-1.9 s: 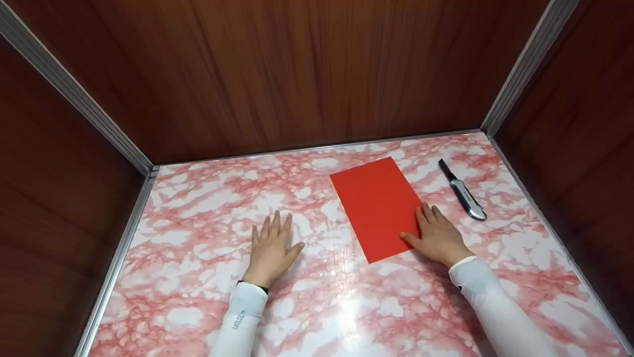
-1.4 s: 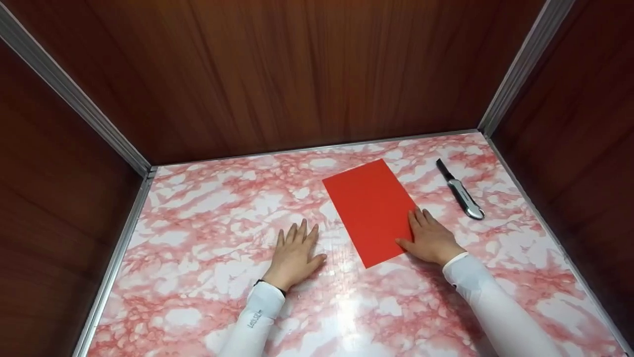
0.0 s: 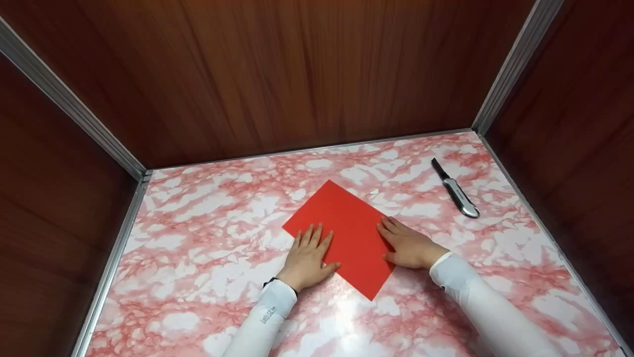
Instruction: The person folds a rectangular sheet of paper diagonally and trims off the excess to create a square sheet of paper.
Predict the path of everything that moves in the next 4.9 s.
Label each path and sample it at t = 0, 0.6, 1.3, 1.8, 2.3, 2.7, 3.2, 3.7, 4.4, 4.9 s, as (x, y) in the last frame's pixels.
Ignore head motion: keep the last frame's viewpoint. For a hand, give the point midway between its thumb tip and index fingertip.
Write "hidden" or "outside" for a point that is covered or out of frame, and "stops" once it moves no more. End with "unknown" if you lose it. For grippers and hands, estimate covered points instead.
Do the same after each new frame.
red sheet of paper: (344, 235) (334, 240) (326, 238) (321, 236) (322, 236) (323, 239) (324, 240) (323, 235) (320, 232) (319, 231)
right hand: (385, 236) (378, 240) (371, 255) (371, 254) (371, 254) (371, 259) (370, 256) (382, 235) stops

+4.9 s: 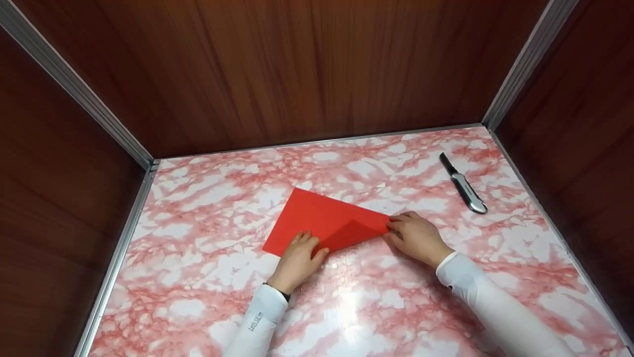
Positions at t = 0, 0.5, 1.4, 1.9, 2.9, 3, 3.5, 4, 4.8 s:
left hand: (329, 248) (320, 239) (314, 238) (313, 234) (312, 229) (314, 226) (331, 226) stops

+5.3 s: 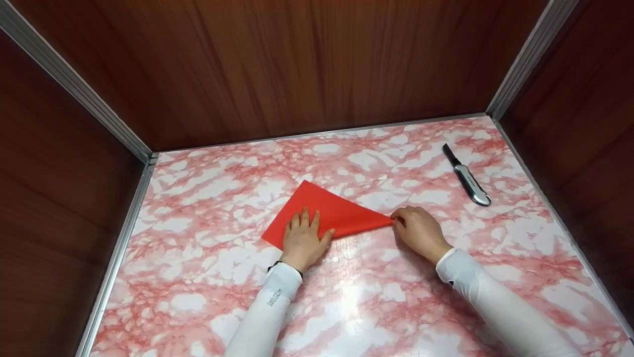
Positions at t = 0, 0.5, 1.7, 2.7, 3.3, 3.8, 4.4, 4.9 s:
left hand: (331, 217) (331, 218) (331, 219) (331, 219) (333, 218) (348, 245) stops
right hand: (397, 217) (397, 218) (383, 212) (349, 246) stops

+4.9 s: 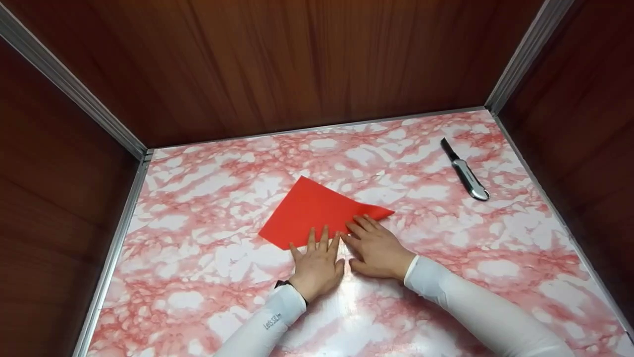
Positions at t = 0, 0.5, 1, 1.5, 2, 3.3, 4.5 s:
right hand: (350, 243) (349, 242) (350, 242) (347, 242) (354, 239) (367, 236) (386, 230)

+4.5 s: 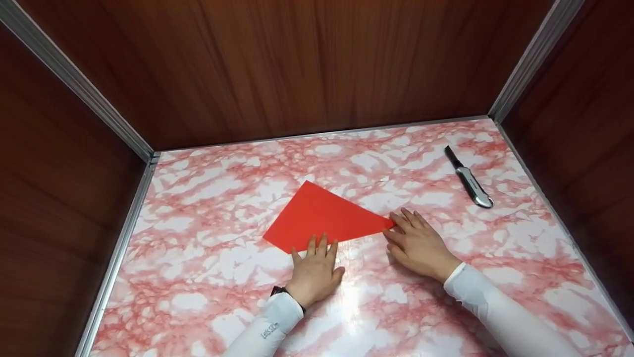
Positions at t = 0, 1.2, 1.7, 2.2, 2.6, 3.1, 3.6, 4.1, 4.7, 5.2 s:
red sheet of paper: (322, 216) (322, 216) (322, 216) (323, 216) (325, 213) (330, 212) (334, 212) (336, 212) (342, 213) (342, 213)
left hand: (345, 251) (345, 251) (345, 251) (346, 252) (346, 247) (346, 245) (344, 242) (345, 234) (352, 232) (351, 234)
right hand: (390, 235) (406, 231) (412, 224) (377, 236) (376, 239) (374, 248) (374, 253) (373, 255) (372, 261) (373, 260)

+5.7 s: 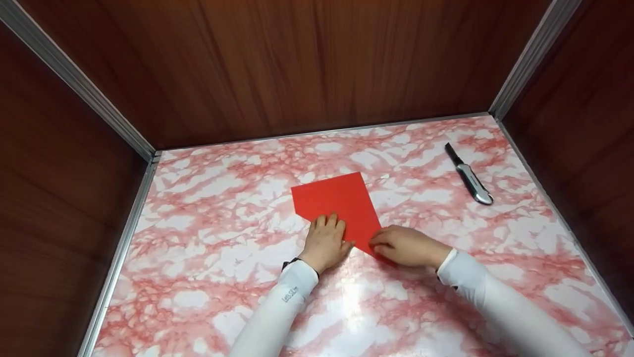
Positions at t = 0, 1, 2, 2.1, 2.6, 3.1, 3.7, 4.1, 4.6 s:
red sheet of paper: (345, 208) (353, 208) (354, 208) (353, 207) (354, 208) (355, 204) (359, 192) stops
left hand: (353, 230) (354, 223) (312, 206) (313, 204) (311, 193) (320, 196) stops
right hand: (377, 243) (382, 200) (381, 200) (382, 200) (382, 200) (383, 198) (387, 187) (392, 185) (392, 183)

